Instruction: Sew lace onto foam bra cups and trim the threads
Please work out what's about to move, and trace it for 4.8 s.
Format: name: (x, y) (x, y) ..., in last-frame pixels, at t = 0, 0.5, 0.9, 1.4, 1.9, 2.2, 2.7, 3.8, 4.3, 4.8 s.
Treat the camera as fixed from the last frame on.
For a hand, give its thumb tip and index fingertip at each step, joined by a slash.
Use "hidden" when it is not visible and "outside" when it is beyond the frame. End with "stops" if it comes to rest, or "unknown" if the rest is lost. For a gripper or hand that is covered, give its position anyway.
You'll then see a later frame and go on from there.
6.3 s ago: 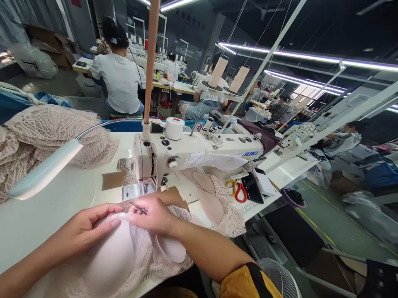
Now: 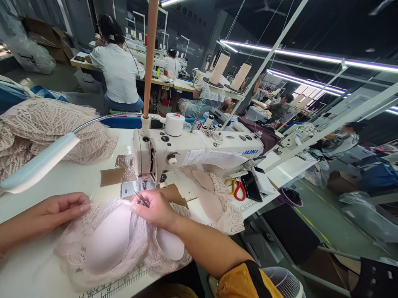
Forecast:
small dark thread snips: (142, 199) (142, 203) (138, 205) (130, 208) (124, 211) (125, 211) (130, 211) (124, 213) (122, 216) (122, 213)
pink lace-covered foam bra cup: (106, 239) (112, 247) (102, 253) (98, 254) (100, 259) (100, 259) (103, 258) (100, 261) (100, 263) (101, 266)
right hand: (132, 208)/(138, 209) (128, 213)/(132, 213) (124, 217)/(123, 209) (130, 206)/(123, 205) (123, 217)/(122, 213) (124, 214)/(125, 214) (120, 220)/(123, 213) (123, 218)/(124, 214) (122, 217)/(123, 218) (119, 221)/(123, 213)

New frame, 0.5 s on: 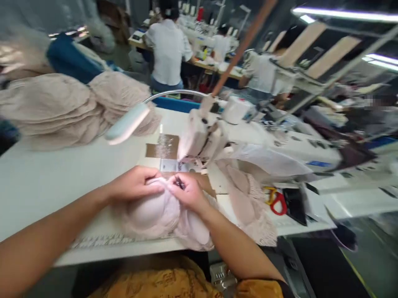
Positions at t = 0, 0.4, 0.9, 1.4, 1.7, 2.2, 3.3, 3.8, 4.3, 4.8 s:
small dark thread snips: (179, 182) (175, 183) (167, 183) (163, 185) (164, 184) (168, 186) (163, 186) (161, 188) (161, 185) (171, 182)
pink lace-covered foam bra cup: (151, 210) (144, 212) (141, 212) (142, 216) (142, 216) (145, 216) (143, 218) (142, 219) (143, 222) (149, 213)
left hand: (162, 190)/(159, 189) (160, 190)/(159, 187) (161, 185)/(162, 188) (161, 189)/(160, 193) (163, 189)/(160, 193) (161, 192)/(157, 194) (161, 190)/(157, 196) (162, 192)/(156, 199) (162, 193)/(157, 199) (140, 155)/(150, 172)
right hand: (167, 187)/(169, 188) (163, 189)/(162, 182) (169, 182)/(162, 179) (162, 189)/(161, 186) (163, 187)/(163, 187) (160, 191)/(161, 185) (163, 190)/(162, 187) (162, 189)/(161, 190) (159, 192)/(161, 186) (165, 188)/(167, 186)

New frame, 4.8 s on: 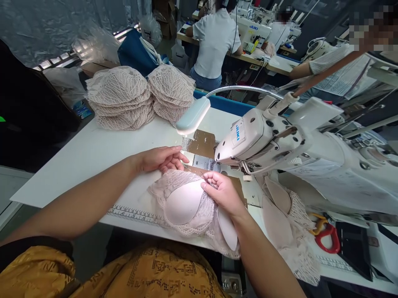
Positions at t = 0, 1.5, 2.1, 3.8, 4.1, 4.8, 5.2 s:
small dark thread snips: (207, 179) (246, 206) (228, 198) (222, 207) (199, 201) (193, 187) (197, 187)
pink lace-covered foam bra cup: (183, 202) (175, 201) hidden hidden hidden (140, 192) (142, 198)
pink lace-covered foam bra cup: (226, 230) (226, 227) (220, 213) (217, 220) (193, 215) (188, 209) (185, 210)
left hand: (184, 146)/(188, 164) (185, 180)/(178, 182) unknown
right hand: (201, 183)/(202, 181) (233, 214)/(233, 196) (222, 205)/(220, 190) (218, 214)/(218, 204) (194, 208)/(197, 201) (191, 194)/(187, 182) (199, 193)/(194, 190)

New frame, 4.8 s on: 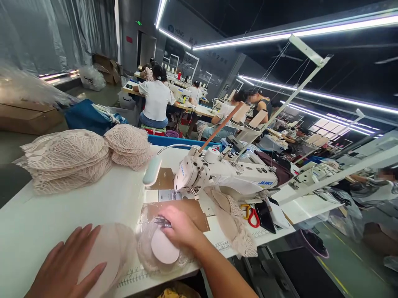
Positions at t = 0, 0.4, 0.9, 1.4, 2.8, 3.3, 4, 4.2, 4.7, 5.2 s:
small dark thread snips: (164, 222) (168, 219) (153, 213) (124, 144) (238, 203) (230, 279) (187, 256) (175, 249) (147, 234) (146, 234)
pink lace-covered foam bra cup: (103, 257) (108, 263) (86, 266) (49, 124) (73, 144) stops
pink lace-covered foam bra cup: (164, 244) (161, 246) (133, 249) (115, 127) (130, 138) stops
pink foam cup with loose lace: (234, 230) (234, 230) (234, 230) hidden (231, 217) (203, 240) (116, 273) (110, 257) (118, 260) (124, 272)
left hand: (97, 259)/(98, 229) (97, 253)/(105, 221) (71, 253)/(74, 228) (10, 138)/(13, 136) (148, 259)/(155, 237) (217, 231)/(213, 229) (111, 240)/(112, 242) (126, 222)/(130, 222) (142, 244)/(146, 238) (144, 244)/(143, 223)
right hand: (163, 229)/(157, 219) (170, 225)/(165, 224) (142, 218)/(142, 220) (118, 145)/(110, 140) (239, 206)/(237, 202) (234, 289)/(230, 290) (200, 209)/(193, 202) (169, 255)/(153, 249) (150, 239)/(143, 243) (153, 232)/(157, 249)

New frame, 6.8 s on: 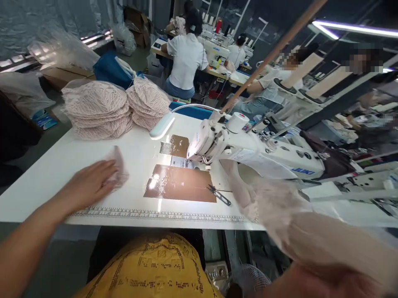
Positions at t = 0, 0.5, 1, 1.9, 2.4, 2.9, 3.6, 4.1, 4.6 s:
pink foam cup with loose lace: (112, 171) (88, 166) stops
pink foam cup with loose lace: hidden (151, 212) (165, 219) (173, 202) (172, 198) (181, 199) (170, 189) (157, 204) (173, 201)

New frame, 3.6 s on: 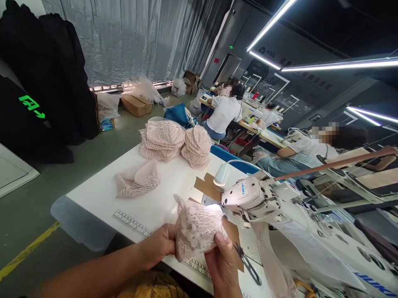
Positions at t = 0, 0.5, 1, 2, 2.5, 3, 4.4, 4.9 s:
pink foam cup with loose lace: (198, 229) (180, 238) (190, 240) (173, 230) (180, 242) (189, 249) (200, 255) (195, 208)
left hand: (181, 259)/(186, 256) (171, 209)/(176, 212) (152, 198)/(156, 203) (171, 231)/(168, 232) (183, 241)/(175, 243) (193, 245)/(194, 237) (214, 238)/(205, 241) (214, 211)/(208, 217)
right hand: (219, 229)/(211, 213) (197, 251)/(190, 248) (210, 247)/(207, 234) (174, 251)/(172, 254) (188, 239)/(186, 240) (196, 240)/(198, 248) (214, 241)/(212, 248) (239, 241)/(233, 241)

